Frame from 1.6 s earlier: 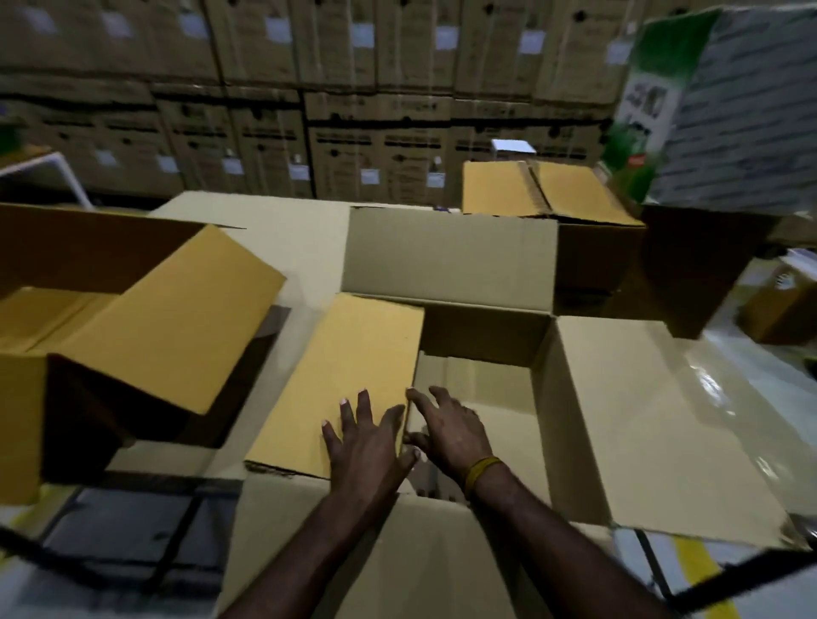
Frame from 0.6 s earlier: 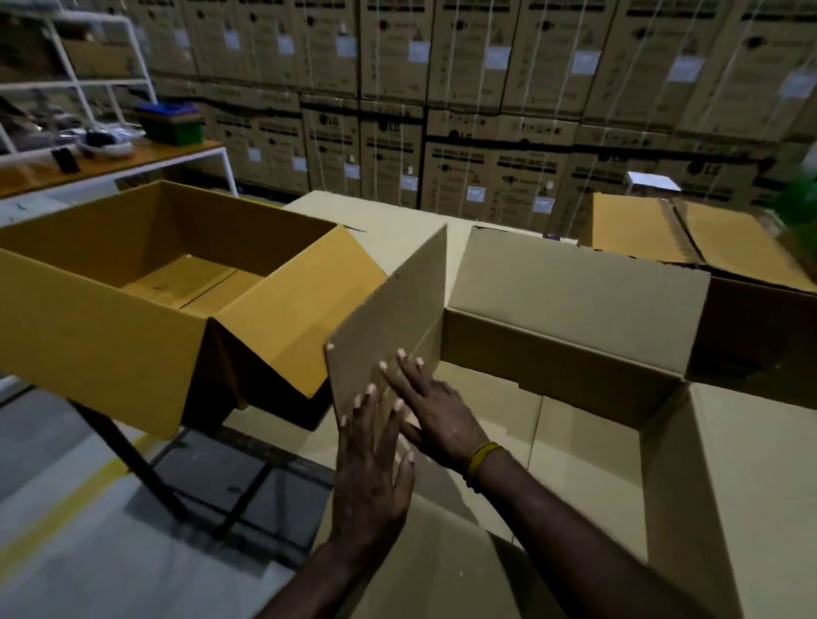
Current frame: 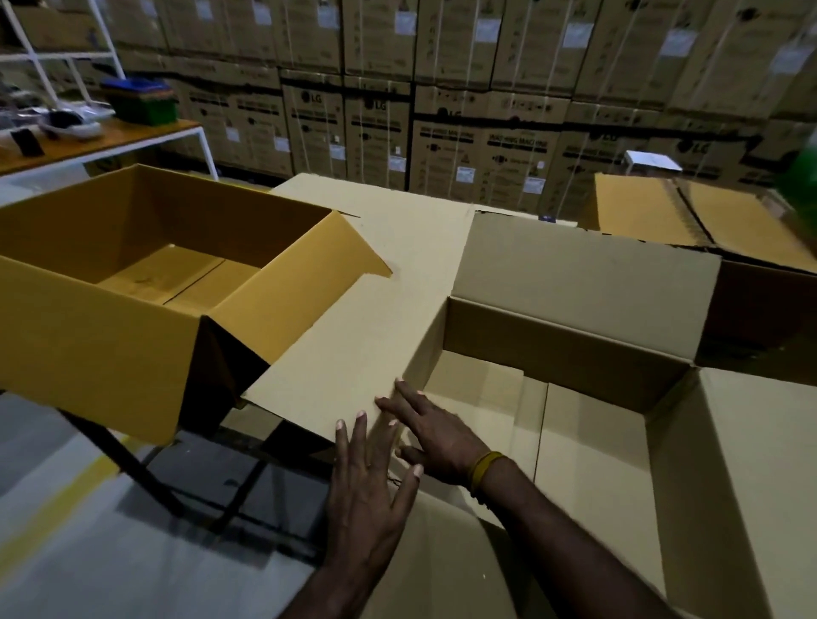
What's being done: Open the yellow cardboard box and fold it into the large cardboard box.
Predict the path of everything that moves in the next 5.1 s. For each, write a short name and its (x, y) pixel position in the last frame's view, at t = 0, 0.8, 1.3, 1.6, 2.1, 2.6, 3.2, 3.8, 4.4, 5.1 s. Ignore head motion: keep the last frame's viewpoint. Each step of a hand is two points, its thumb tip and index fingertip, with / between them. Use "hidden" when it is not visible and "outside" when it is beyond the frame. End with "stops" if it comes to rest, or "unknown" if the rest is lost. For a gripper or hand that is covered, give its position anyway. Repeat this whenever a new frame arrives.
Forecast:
yellow cardboard box with pale interior: (536, 434) (522, 445) (537, 461) (522, 506) (394, 563) outside outside (19, 149) (60, 192) (53, 207)
left hand: (414, 464)/(389, 417) (417, 533)/(413, 492) (418, 526)/(410, 501) (377, 560)/(366, 545) (189, 600)/(152, 574) outside outside outside outside/(3, 153) outside/(0, 176)
right hand: (401, 448)/(380, 394) outside/(688, 586) outside/(700, 617) outside outside outside/(183, 610) outside/(59, 217) (85, 187)/(123, 165) (114, 207)/(159, 193) (104, 214)/(145, 203)

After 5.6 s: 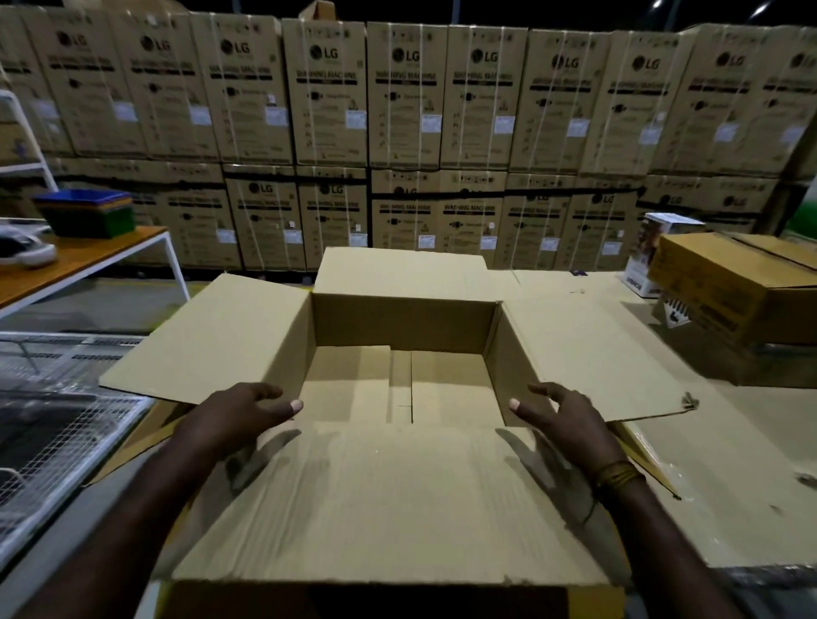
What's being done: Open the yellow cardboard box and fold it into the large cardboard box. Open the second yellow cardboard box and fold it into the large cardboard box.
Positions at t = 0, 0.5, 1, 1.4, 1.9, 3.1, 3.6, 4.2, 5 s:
yellow cardboard box with pale interior: (402, 396) (402, 395) (404, 375) (397, 377) (393, 340) stops
yellow cardboard box with printed tape: (743, 281) (743, 281) (743, 281) (743, 281) (743, 281) (743, 281) (743, 281) (743, 281) (737, 297)
left hand: (303, 400)/(281, 392) (367, 525)/(398, 450) (361, 432)/(365, 412) (405, 452)/(416, 398) (654, 443)/(650, 397) outside outside outside/(803, 273) outside/(816, 291)
right hand: (510, 402)/(531, 387) (482, 532)/(448, 446) (472, 420)/(457, 397) (456, 437)/(465, 408) (652, 446)/(640, 404) outside outside outside outside

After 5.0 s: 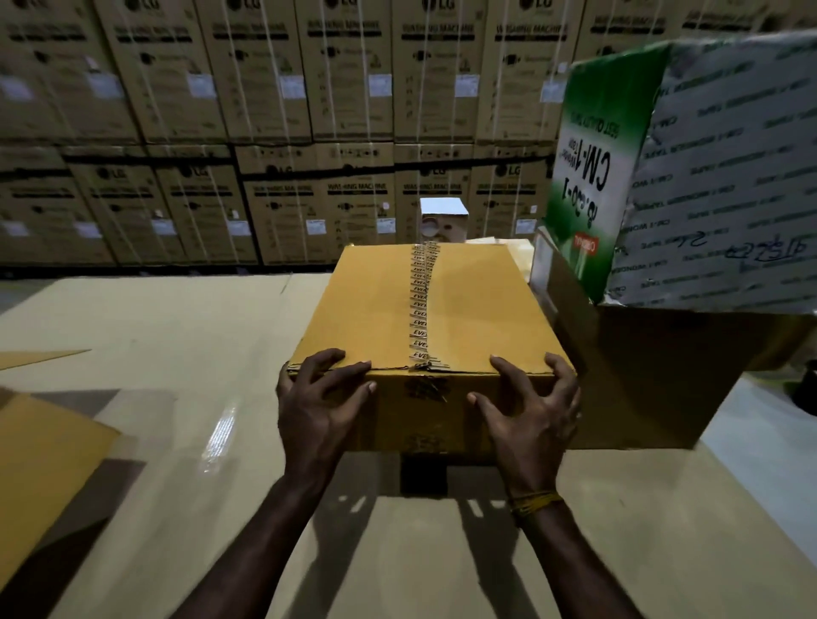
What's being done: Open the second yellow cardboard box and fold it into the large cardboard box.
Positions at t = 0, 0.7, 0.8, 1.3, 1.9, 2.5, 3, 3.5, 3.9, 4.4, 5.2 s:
yellow cardboard box with printed tape: (428, 332) (220, 536) (203, 591) outside outside outside outside outside outside (430, 593) outside
left hand: (371, 383)/(366, 362) outside outside outside unknown
right hand: (471, 400)/(492, 364) outside outside outside outside outside outside outside outside/(526, 587) (502, 561)/(531, 493) outside/(443, 580)

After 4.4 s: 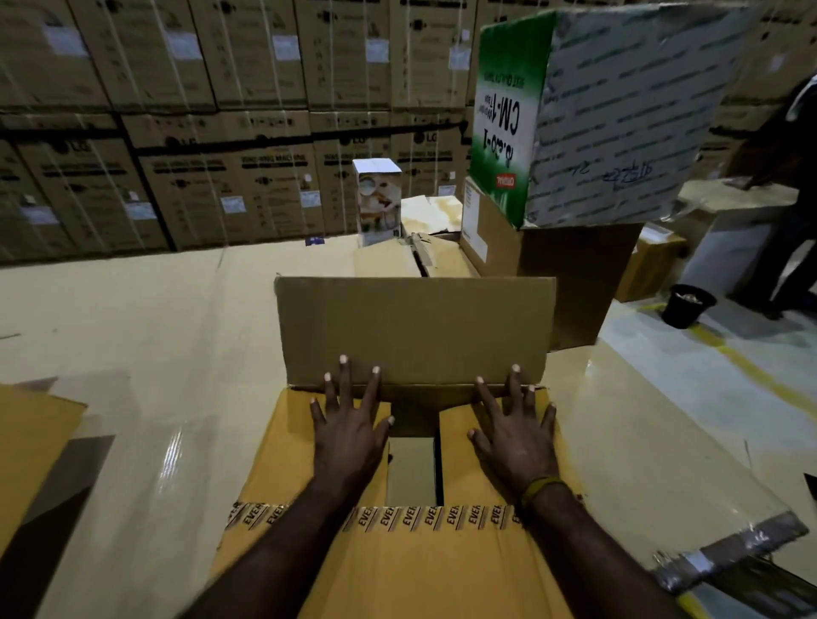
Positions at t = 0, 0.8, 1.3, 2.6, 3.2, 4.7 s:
yellow cardboard box with printed tape: (415, 479) (415, 498) (402, 542) outside (402, 606) (442, 549)
left hand: (391, 414)/(371, 367) (393, 474)/(373, 422) (386, 587)/(381, 488) outside outside (643, 584)/(663, 502)
right hand: (470, 427)/(486, 373) (421, 521)/(431, 438) (425, 570)/(426, 477) outside outside outside/(764, 582)

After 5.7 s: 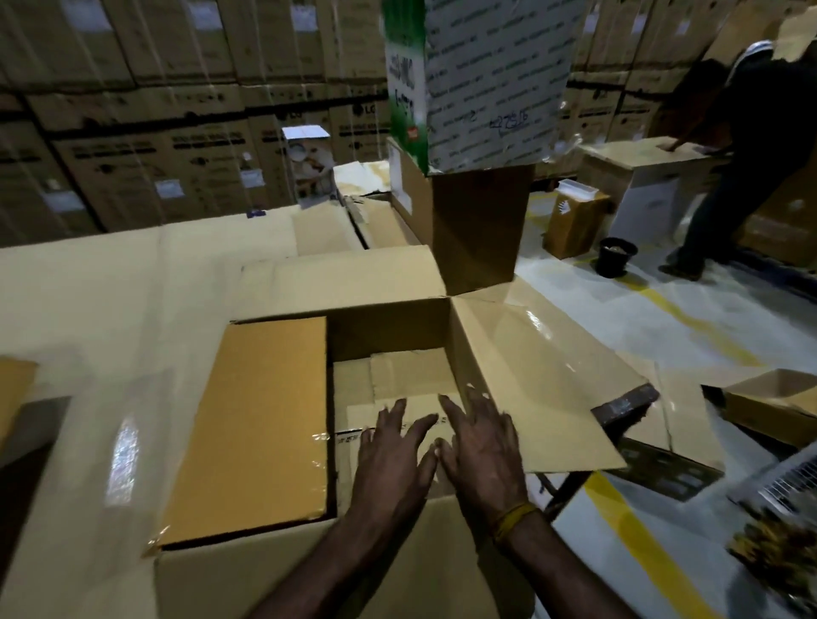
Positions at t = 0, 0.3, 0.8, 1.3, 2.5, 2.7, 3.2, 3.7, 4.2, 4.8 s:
yellow cardboard box with printed tape: (364, 421) (358, 421) (351, 438) (352, 433) (335, 436) (335, 438) (320, 436) (322, 440) (341, 441) (332, 471)
left hand: (429, 443)/(426, 406) (357, 492)/(365, 467) (323, 553)/(332, 534) (330, 553)/(336, 534) (231, 541)/(194, 493) (226, 543)/(193, 500) (222, 541)/(202, 537) (252, 565)/(230, 524) (253, 566)/(229, 530) outside
right hand: (435, 437)/(438, 392) (343, 442)/(337, 399) (306, 447)/(279, 410) (296, 467)/(277, 432) (237, 542)/(223, 472) (237, 541)/(220, 500) (242, 546)/(237, 522) (388, 529)/(416, 468) (429, 527)/(440, 476) (443, 550)/(457, 529)

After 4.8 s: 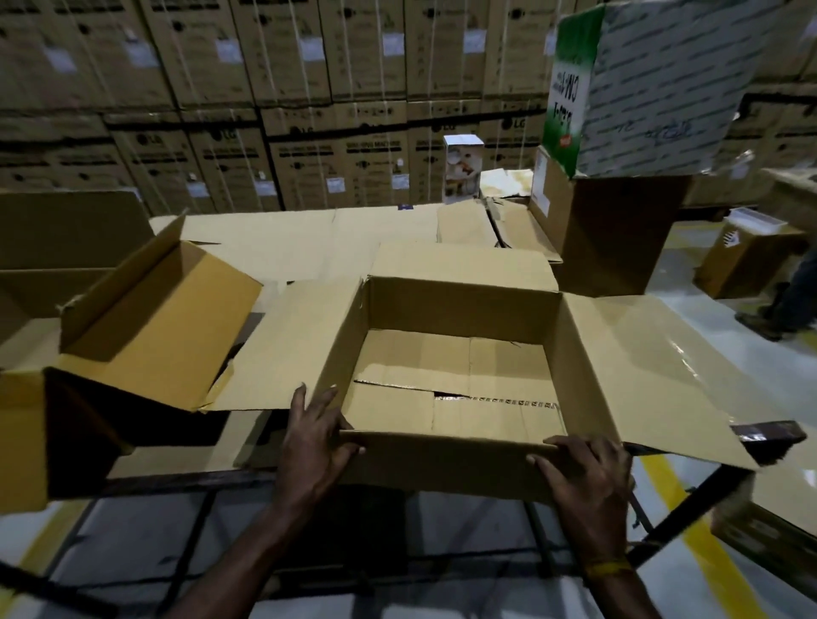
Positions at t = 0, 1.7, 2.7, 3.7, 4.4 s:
yellow cardboard box with printed tape: (457, 376) outside outside outside outside
left hand: (359, 450)/(347, 432) outside outside outside outside
right hand: (531, 464)/(546, 450) outside outside outside outside

